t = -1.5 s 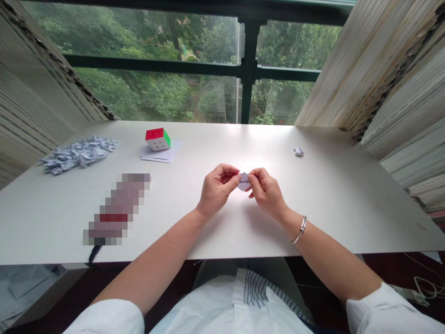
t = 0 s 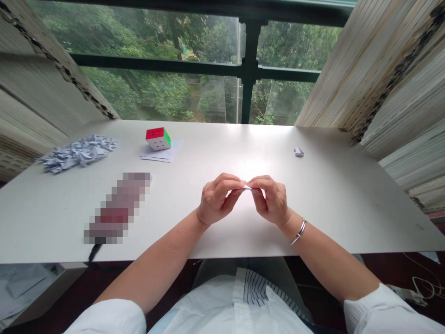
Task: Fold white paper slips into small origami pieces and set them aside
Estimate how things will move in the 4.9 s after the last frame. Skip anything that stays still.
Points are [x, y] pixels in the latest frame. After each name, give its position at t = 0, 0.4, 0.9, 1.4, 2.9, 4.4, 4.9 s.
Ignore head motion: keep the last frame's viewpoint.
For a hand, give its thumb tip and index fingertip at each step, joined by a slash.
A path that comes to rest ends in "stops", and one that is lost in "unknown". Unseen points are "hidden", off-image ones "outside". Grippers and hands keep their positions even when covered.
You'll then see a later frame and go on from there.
small folded white paper slip: [247, 187] [249, 189] [244, 183] [242, 181] [240, 179] stops
left hand: [242, 191]/[246, 188] [244, 192]/[249, 188] [243, 181]/[243, 179] [245, 179]/[243, 179] [243, 175]/[240, 175] [246, 180]/[240, 175] [248, 183]/[243, 179]
right hand: [253, 191]/[249, 188] [252, 193]/[248, 189] [248, 185]/[247, 181] [246, 182]/[247, 181] stops

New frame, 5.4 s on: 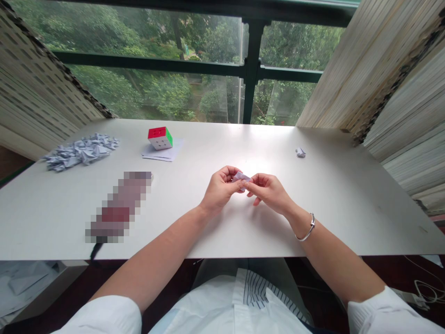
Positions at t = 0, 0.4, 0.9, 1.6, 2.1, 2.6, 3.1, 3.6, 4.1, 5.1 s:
left hand: [249, 182]/[241, 174] [249, 182]/[244, 174] [244, 186]/[244, 181] [244, 181]/[237, 175] [244, 179]/[243, 174] [249, 181]/[243, 176] [250, 180]/[242, 177] [249, 180]/[242, 177] [251, 182]/[244, 176] [250, 181]/[247, 182]
right hand: [243, 184]/[248, 189] [245, 185]/[249, 189] [249, 184]/[247, 184] [247, 187]/[245, 185] [249, 183]/[249, 185] [250, 178]/[252, 182] stops

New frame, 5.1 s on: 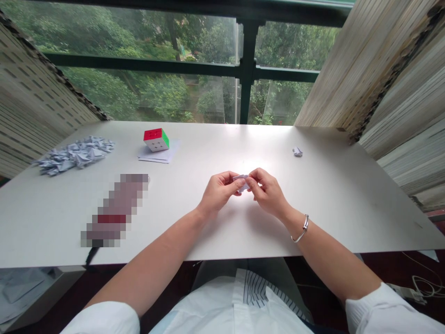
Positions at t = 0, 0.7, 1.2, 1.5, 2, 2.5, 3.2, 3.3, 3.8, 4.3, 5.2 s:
small folded white paper slip: [243, 183] [242, 182] [241, 176] [243, 176] [242, 178] [241, 173] [245, 173] stops
left hand: [246, 182]/[244, 182] [247, 181]/[243, 184] [242, 176]/[241, 177] [243, 176]/[242, 177] [239, 171]/[244, 175] [238, 175]/[235, 167] [245, 181]/[239, 176] [244, 180]/[239, 177] [244, 179]/[239, 178] [244, 179]/[239, 176] [243, 177]/[239, 167]

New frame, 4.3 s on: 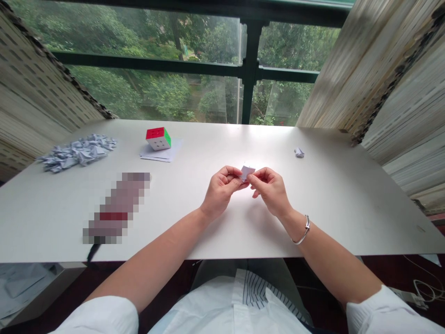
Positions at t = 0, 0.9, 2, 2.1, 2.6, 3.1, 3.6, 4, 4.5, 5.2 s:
small folded white paper slip: [247, 173] [246, 171] [249, 171] [251, 170] [248, 172] [243, 171] [244, 171] [246, 176] [245, 180] [242, 182]
right hand: [249, 177]/[253, 180] [250, 175]/[253, 177] [251, 173]/[255, 181] [253, 172]/[256, 179] [250, 175]/[253, 182] [250, 175]/[249, 180] [250, 175]/[251, 175] [251, 175]/[253, 175] [249, 179]/[252, 180] [249, 186]/[243, 182]

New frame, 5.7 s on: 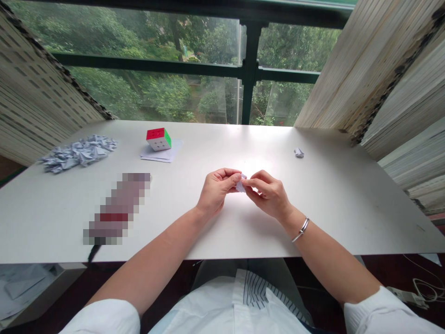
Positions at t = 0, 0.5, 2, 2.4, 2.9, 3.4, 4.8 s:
left hand: [241, 175]/[241, 174] [243, 177]/[242, 177] [247, 183]/[247, 175] [249, 184]/[248, 178] [249, 184]/[247, 182] [248, 183]/[245, 182] [248, 183]/[243, 181]
right hand: [248, 189]/[241, 186] [244, 185]/[246, 188] [250, 186]/[251, 189] [248, 190]/[254, 191] [246, 190]/[251, 192] stops

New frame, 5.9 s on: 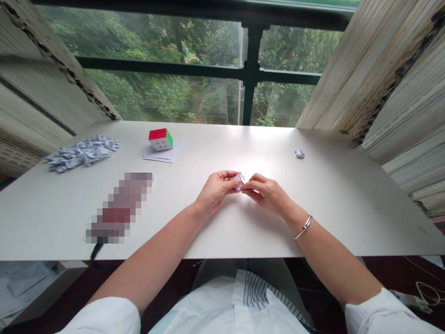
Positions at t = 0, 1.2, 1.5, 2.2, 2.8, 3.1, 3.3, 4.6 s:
left hand: [244, 179]/[242, 176] [243, 178]/[242, 175] [241, 175]/[238, 171] [241, 174]/[235, 169] [245, 178]/[242, 178] [244, 178]/[244, 174] [247, 178]/[247, 178] [247, 179]/[245, 179]
right hand: [246, 192]/[240, 192] [246, 190]/[242, 188] [246, 189]/[243, 186] [242, 184]/[244, 187] [248, 180]/[249, 183] [245, 186]/[245, 182] [246, 185]/[248, 186] [252, 179]/[249, 177]

